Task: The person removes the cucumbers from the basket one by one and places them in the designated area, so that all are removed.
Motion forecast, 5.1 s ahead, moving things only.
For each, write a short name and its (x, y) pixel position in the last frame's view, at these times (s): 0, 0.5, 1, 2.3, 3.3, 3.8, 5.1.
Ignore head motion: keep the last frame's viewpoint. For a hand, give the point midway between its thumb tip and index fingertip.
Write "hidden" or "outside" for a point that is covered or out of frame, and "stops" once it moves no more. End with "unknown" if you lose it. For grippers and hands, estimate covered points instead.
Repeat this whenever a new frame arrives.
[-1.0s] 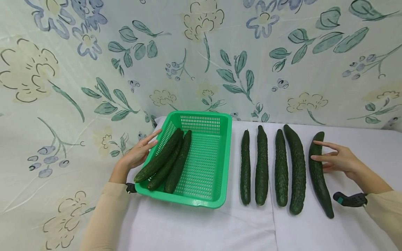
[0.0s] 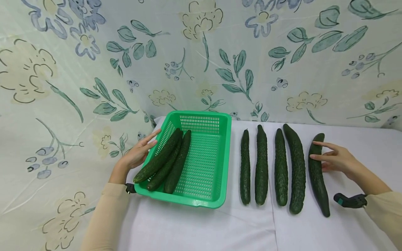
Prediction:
right hand: (317, 148) (320, 146) (317, 133) (240, 106) (192, 129) (185, 140) (182, 149)

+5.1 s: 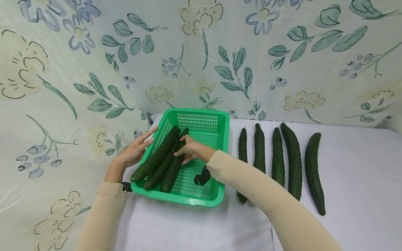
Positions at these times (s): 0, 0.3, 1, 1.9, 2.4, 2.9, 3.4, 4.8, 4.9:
thick dark green cucumber: (176, 162) (176, 162) (178, 157) (187, 151) (197, 152) (210, 155) (224, 156) (266, 158) (269, 159)
right hand: (180, 147) (179, 146) (182, 139) (190, 131) (201, 129) (214, 131) (228, 133) (269, 135) (272, 135)

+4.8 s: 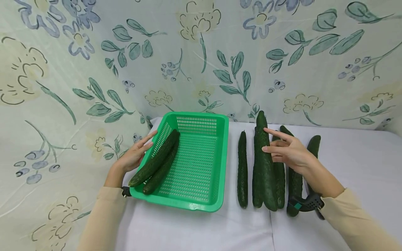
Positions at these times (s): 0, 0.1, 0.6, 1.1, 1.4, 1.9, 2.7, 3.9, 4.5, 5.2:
thick dark green cucumber: (265, 161) (269, 163) (286, 169) (306, 170) (315, 172) (326, 171) (341, 175) (342, 181) (341, 179) (339, 178)
right hand: (268, 138) (271, 139) (288, 140) (304, 142) (311, 142) (323, 143) (340, 148) (339, 155) (336, 155) (335, 154)

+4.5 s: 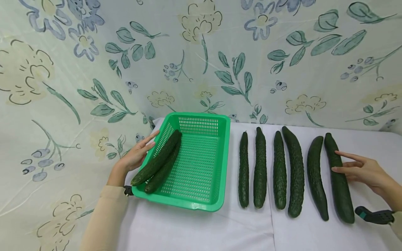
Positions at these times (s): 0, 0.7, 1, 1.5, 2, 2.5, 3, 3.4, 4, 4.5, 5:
right hand: (339, 156) (337, 155) (342, 153) (333, 140) (307, 130) (274, 124) (243, 123) (218, 125) (193, 132) (179, 136) (173, 139)

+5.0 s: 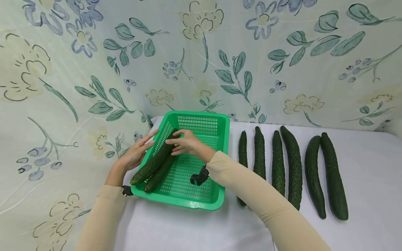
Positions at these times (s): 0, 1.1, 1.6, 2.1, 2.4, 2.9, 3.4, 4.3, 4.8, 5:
thick cucumber with a paler end: (158, 159) (158, 159) (158, 159) (158, 158) (159, 157) (161, 153) (168, 149) (192, 145) (206, 147) (214, 150)
right hand: (173, 138) (165, 141) (166, 142) (167, 141) (167, 139) (170, 134) (177, 126) (200, 122) (214, 124) (220, 127)

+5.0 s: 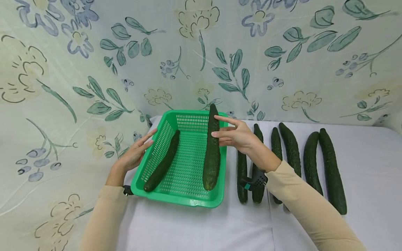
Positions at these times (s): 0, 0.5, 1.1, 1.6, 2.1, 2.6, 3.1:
thick cucumber with a paler end: (213, 148) (228, 150) (244, 153) (259, 154) (276, 155) (291, 154) (308, 155)
right hand: (218, 124) (232, 128) (247, 130) (263, 131) (280, 132) (297, 132) (316, 134)

